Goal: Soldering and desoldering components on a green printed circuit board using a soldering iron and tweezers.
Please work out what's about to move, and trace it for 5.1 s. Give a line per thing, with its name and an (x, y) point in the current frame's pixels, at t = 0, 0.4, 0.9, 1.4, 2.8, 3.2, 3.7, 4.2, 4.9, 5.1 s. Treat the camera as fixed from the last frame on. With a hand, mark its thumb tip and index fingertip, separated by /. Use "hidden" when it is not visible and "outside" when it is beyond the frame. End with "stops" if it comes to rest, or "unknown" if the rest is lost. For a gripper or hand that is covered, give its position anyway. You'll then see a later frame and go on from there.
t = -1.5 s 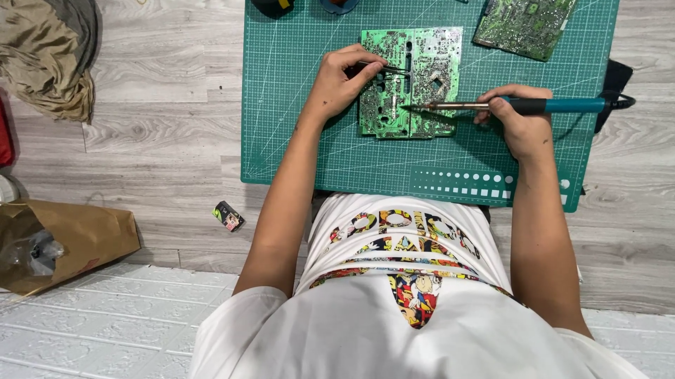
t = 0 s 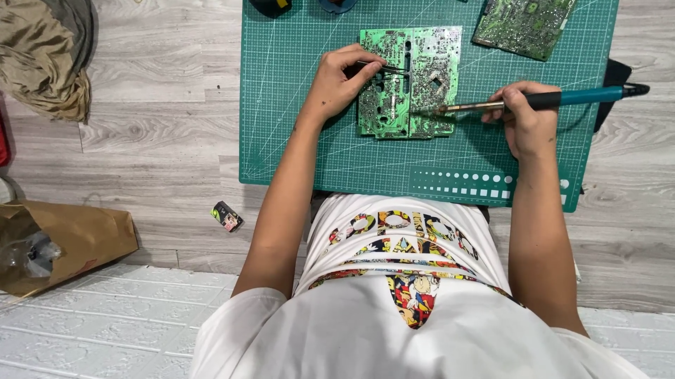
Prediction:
teal and black soldering iron: (534, 101) (536, 99) (534, 98) (535, 95) (526, 56) (528, 46) (536, 41) stops
metal tweezers: (384, 66) (384, 67) (383, 66) (383, 64) (385, 54) (386, 52) stops
left hand: (380, 64)/(386, 63) (380, 64)/(385, 63) (380, 63)/(385, 62) (382, 64)/(386, 60) (396, 57)/(396, 55) (401, 57)/(399, 54) (399, 62)/(410, 50) (406, 59)/(412, 51) (405, 60)/(403, 55) (408, 63)/(406, 59)
right hand: (503, 88)/(497, 99) (508, 83)/(500, 94) (507, 81)/(496, 91) (510, 78)/(500, 83) (498, 51)/(498, 56) (498, 41)/(495, 45) (493, 40)/(492, 45) stops

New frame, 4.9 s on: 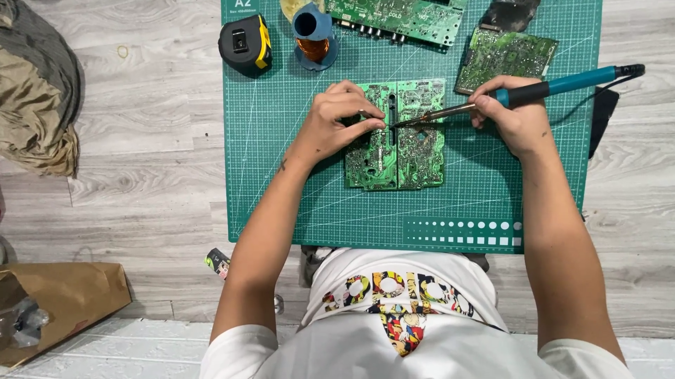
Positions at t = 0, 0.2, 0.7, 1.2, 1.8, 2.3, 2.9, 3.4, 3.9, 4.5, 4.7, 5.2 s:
metal tweezers: (368, 117) (371, 118) (375, 117) (380, 120) (370, 120) (367, 120) (371, 115) (363, 100) (357, 100) (362, 104) (362, 110) (369, 120)
left hand: (386, 124)/(383, 119) (389, 127)/(387, 122) (391, 131)/(390, 120) (398, 132)/(395, 120) (387, 129)/(386, 120) (379, 134)/(377, 115) (376, 120)/(374, 115) (375, 105)/(380, 91) (365, 99)/(371, 97) (365, 115)/(374, 98) (368, 121)/(374, 104) (374, 127)/(381, 118)

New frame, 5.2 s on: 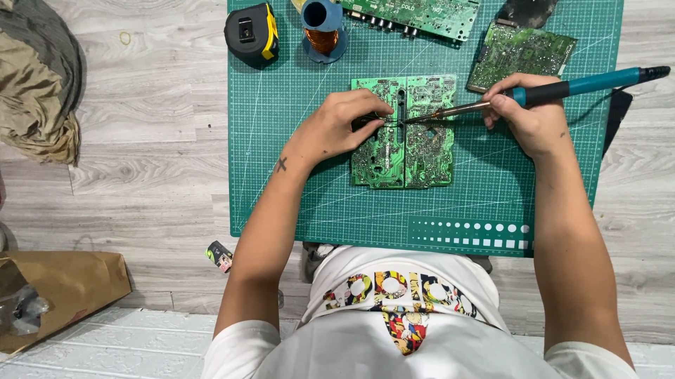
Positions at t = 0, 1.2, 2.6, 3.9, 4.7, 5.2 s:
metal tweezers: (378, 117) (375, 113) (371, 110) (371, 107) (386, 104) (387, 110)
left hand: (383, 124)/(391, 115) (378, 115)/(386, 110) (370, 111)/(381, 106) (370, 107)/(380, 103) (383, 107)/(385, 100) (372, 109)/(395, 98)

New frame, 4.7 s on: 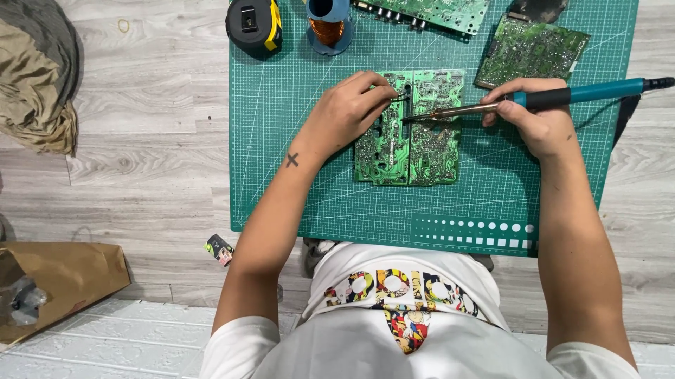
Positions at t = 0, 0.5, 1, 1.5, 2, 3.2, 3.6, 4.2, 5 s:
teal and black soldering iron: (533, 100) (533, 101) (533, 101) (544, 97) (551, 93) (564, 90) (557, 92) (550, 96) (553, 91)
metal tweezers: (392, 99) (393, 105) (394, 111) (395, 117) (377, 99) (374, 96) (371, 95) stops
light green slotted circuit board: (408, 127) (408, 127) (408, 127) (408, 127) (403, 120) (418, 107) (407, 111) stops
left hand: (389, 102)/(391, 95) (377, 103)/(401, 93) (393, 106)/(398, 106) (402, 111)/(388, 110) (385, 105)/(375, 98) (378, 100)/(378, 98) (374, 98)/(378, 97) (377, 99)/(379, 97) (380, 95)/(378, 91)
right hand: (494, 104)/(483, 98) (493, 103)/(482, 99) (494, 104)/(482, 100) (513, 98)/(497, 95) (521, 90)/(506, 89) (534, 83)/(526, 95) (526, 86)/(516, 96) (513, 97)/(503, 103) (521, 89)/(509, 105)

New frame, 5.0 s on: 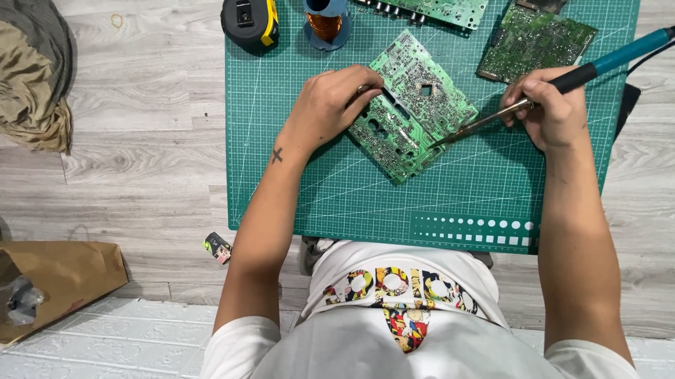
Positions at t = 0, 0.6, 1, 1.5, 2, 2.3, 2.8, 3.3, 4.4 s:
right hand: (523, 84)/(510, 100) (517, 81)/(506, 97) (513, 85)/(504, 101) (511, 83)/(497, 98) (509, 83)/(495, 98) (508, 86)/(494, 101) (509, 86)/(498, 101) (510, 81)/(497, 96) (531, 70)/(522, 88)

